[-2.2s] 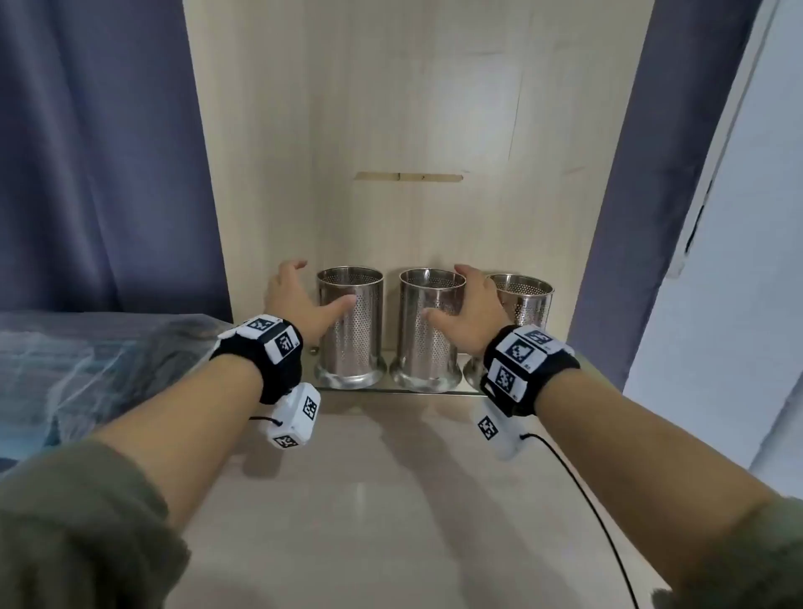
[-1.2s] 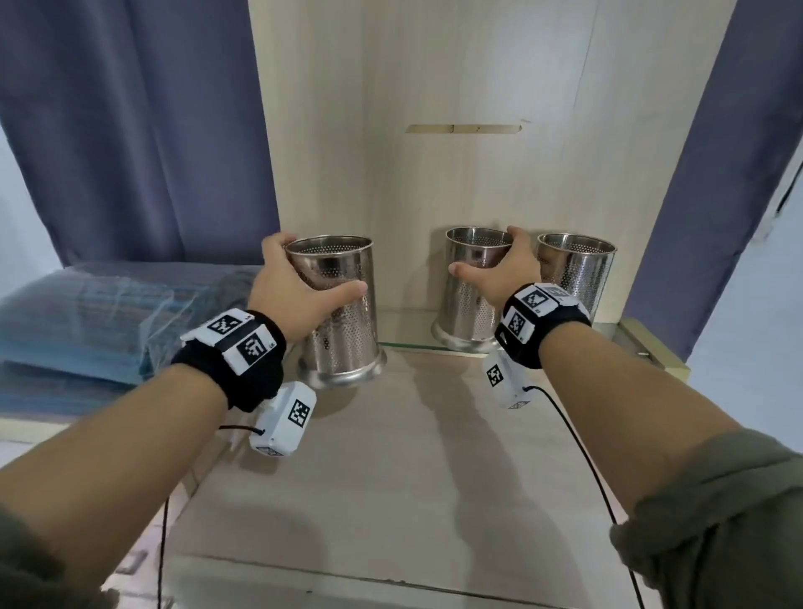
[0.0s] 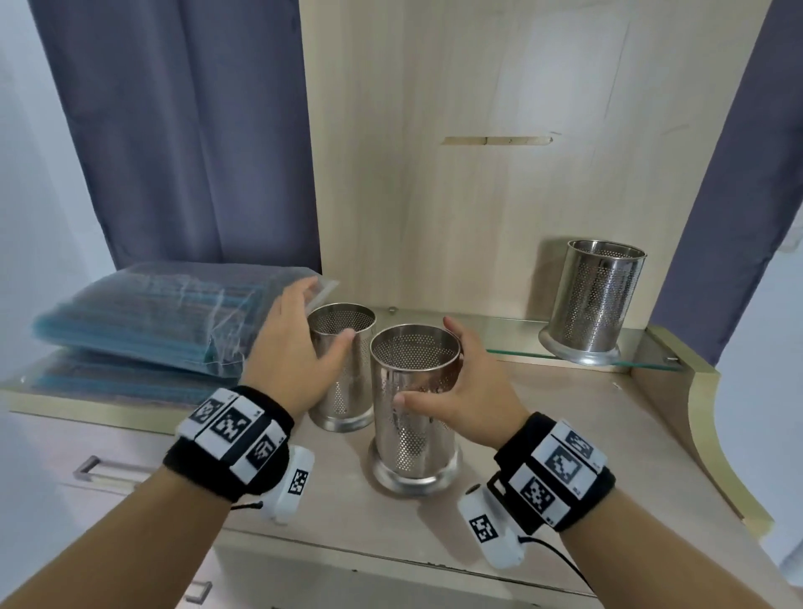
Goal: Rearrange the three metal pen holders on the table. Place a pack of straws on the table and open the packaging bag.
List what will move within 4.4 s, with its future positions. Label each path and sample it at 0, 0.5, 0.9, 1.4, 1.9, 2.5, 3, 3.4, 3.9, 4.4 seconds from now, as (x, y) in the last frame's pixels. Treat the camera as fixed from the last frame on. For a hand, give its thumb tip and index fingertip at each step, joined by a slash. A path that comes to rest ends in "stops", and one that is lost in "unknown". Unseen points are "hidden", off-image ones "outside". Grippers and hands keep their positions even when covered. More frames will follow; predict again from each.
perforated metal pen holder: (415, 408) (336, 427) (316, 426) (318, 427) (318, 427) (322, 430) (324, 433) (316, 424) stops
perforated metal pen holder: (593, 301) (593, 301) (593, 301) (593, 301) (592, 296) (574, 372) (591, 391) stops
left hand: (350, 331)/(317, 278) (341, 387)/(306, 330) (341, 411)/(297, 347) (342, 409)/(293, 351) (340, 410)/(292, 350) (340, 413)/(293, 349) (341, 413)/(289, 348) (286, 367)/(246, 331) (260, 390)/(249, 286) (258, 375)/(249, 269)
right hand: (396, 400)/(444, 315) (322, 432)/(355, 347) (321, 442)/(337, 357) (477, 320)/(484, 297) (564, 277)/(650, 242) (554, 358)/(622, 320) (573, 381)/(638, 344) (427, 402)/(432, 371) (295, 417)/(342, 338) (298, 418)/(347, 336)

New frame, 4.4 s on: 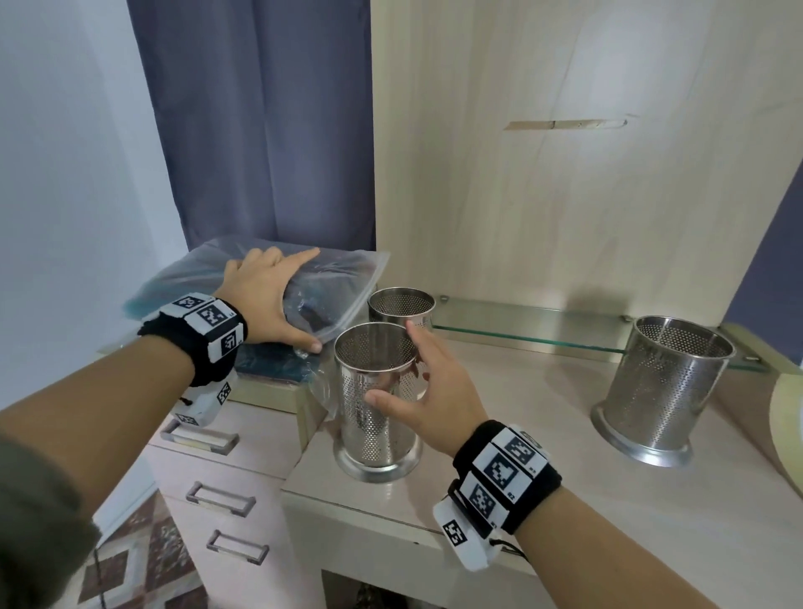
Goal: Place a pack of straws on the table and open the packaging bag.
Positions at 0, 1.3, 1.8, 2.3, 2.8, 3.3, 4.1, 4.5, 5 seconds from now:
perforated metal pen holder: (661, 390) (661, 390) (661, 390) (661, 390) (678, 398) (740, 399) stops
clear plastic bag of straws: (257, 293) (630, 143) (620, 291) (613, 397) (605, 398) (612, 396) (633, 402) (628, 397) (614, 398)
left hand: (326, 351)/(317, 251) (721, 91)/(606, 47) unknown

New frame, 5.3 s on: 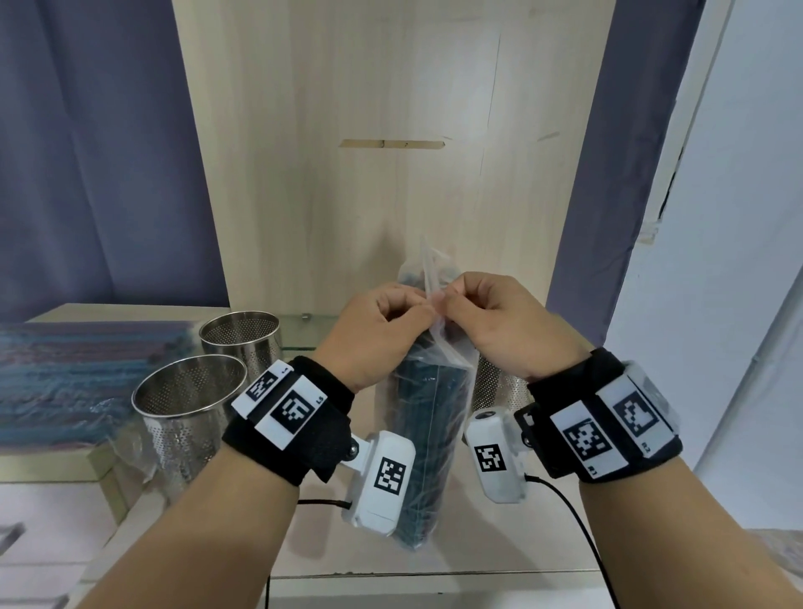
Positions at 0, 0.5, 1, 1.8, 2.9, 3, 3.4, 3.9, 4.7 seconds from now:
clear plastic bag of straws: (428, 402) (424, 403) (420, 408) (416, 402) (413, 410) (417, 410) (421, 409) (427, 411) (421, 423)
left hand: (438, 308)/(442, 322) (417, 293)/(428, 318) (420, 280)/(422, 289) (410, 265)/(403, 250) (388, 350)/(370, 288) (402, 362)/(361, 268) (355, 322)/(349, 291) (384, 357)/(396, 298) (385, 430)/(410, 339)
right hand: (431, 292)/(437, 318) (441, 298)/(448, 319) (434, 282)/(440, 303) (455, 283)/(446, 255) (454, 345)/(463, 309) (457, 350)/(464, 285) (472, 347)/(472, 288) (471, 372)/(481, 294) (468, 419)/(446, 297)

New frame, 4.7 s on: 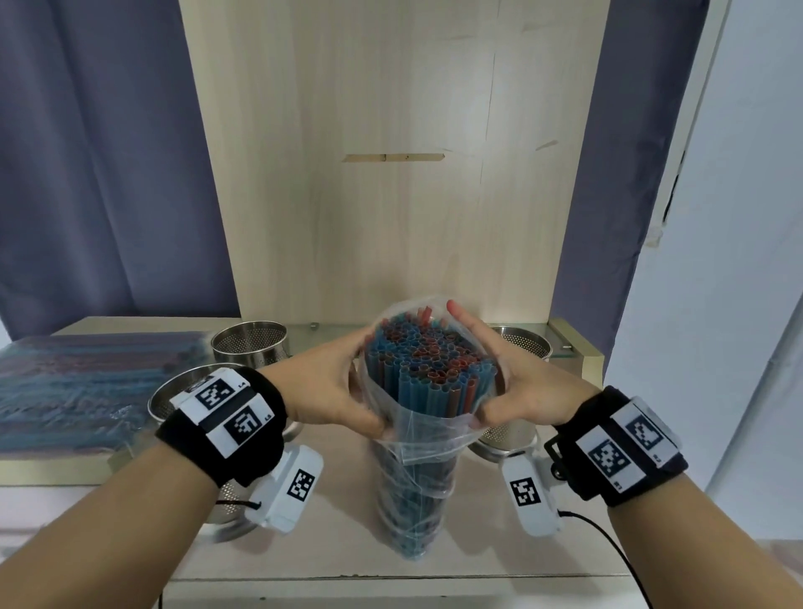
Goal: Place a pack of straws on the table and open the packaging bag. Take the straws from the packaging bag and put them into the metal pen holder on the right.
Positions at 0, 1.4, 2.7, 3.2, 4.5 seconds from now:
clear plastic bag of straws: (422, 427) (407, 401) (404, 382) stops
left hand: (386, 433)/(411, 346) (418, 414)/(361, 317) (422, 400)/(362, 338) (422, 399)/(358, 330) (422, 398)/(358, 329)
right hand: (466, 422)/(445, 304) (410, 399)/(436, 330) (424, 332)/(433, 314) (433, 298)/(440, 287) (444, 276)/(451, 280)

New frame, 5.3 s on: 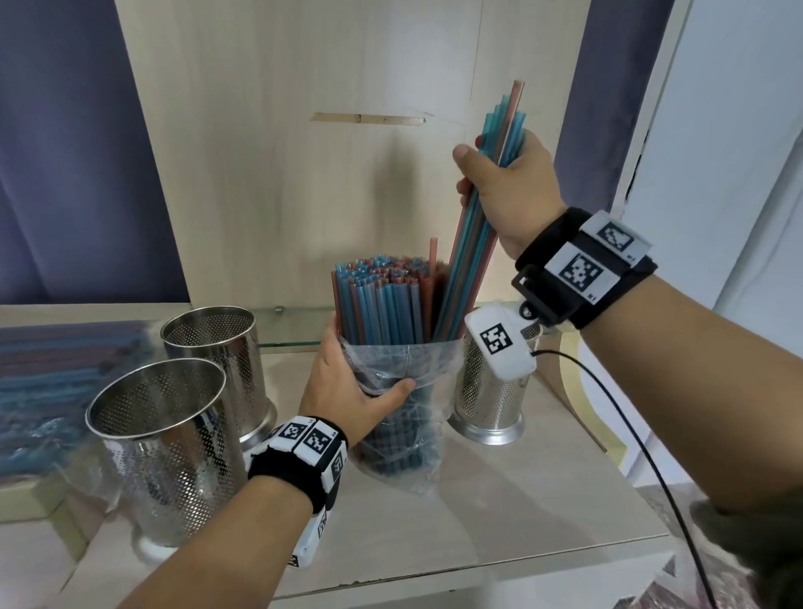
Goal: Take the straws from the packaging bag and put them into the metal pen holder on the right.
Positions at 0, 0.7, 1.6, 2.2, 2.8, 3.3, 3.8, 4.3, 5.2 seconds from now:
perforated metal pen holder: (492, 387) (492, 387) (492, 387) (492, 387) (492, 387) (497, 377) (491, 374) (485, 371) (480, 378)
clear plastic bag of straws: (395, 373) (399, 370) (414, 367) (415, 369) (416, 366) (416, 368) (431, 367) (440, 364) (465, 378)
bunch of blue and red straws: (477, 226) (606, 162) (668, 203) (510, 291) (489, 314) (500, 314) (492, 314) (488, 310) (479, 315)
left hand: (410, 381)/(336, 315) (406, 378)/(337, 315) (405, 378)/(337, 317) (404, 379)/(338, 316) (408, 381)/(341, 317) (405, 380)/(336, 317) (405, 379)/(336, 314) (397, 370)/(323, 304) (393, 316)/(338, 309)
right hand: (459, 147)/(480, 148) (636, 54)/(642, 76) (740, 138)/(748, 150) (493, 236)/(505, 232) (481, 275)/(489, 283) (492, 332)/(504, 306) (473, 360)/(514, 302) (462, 359)/(508, 303) (458, 374)/(493, 306)

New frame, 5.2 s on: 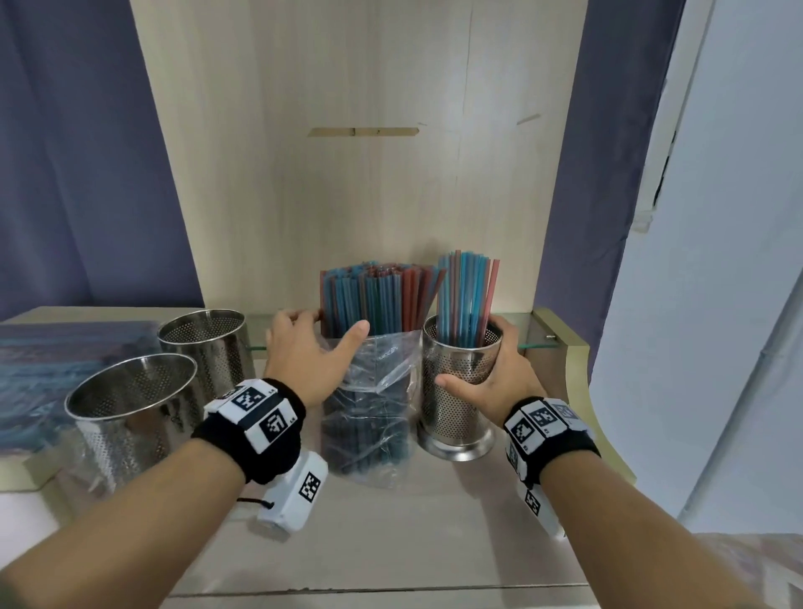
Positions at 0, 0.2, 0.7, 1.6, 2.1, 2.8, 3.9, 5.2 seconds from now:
clear plastic bag of straws: (369, 373) (375, 368) (388, 362) (388, 362) (388, 362) (388, 362) (388, 362) (373, 373)
bunch of blue and red straws: (464, 323) (465, 322) (466, 321) (465, 322) (465, 321) (478, 309) hidden hidden
bunch of blue and red straws: hidden hidden (331, 315) (327, 280) (290, 199) (418, 203) (466, 316) hidden
left hand: (366, 320)/(322, 313) (363, 319)/(323, 315) (344, 292)/(341, 305) (332, 202)/(329, 231) (294, 60)/(286, 103) (413, 87)/(399, 114) (498, 243)/(489, 249) (395, 338)/(302, 302)

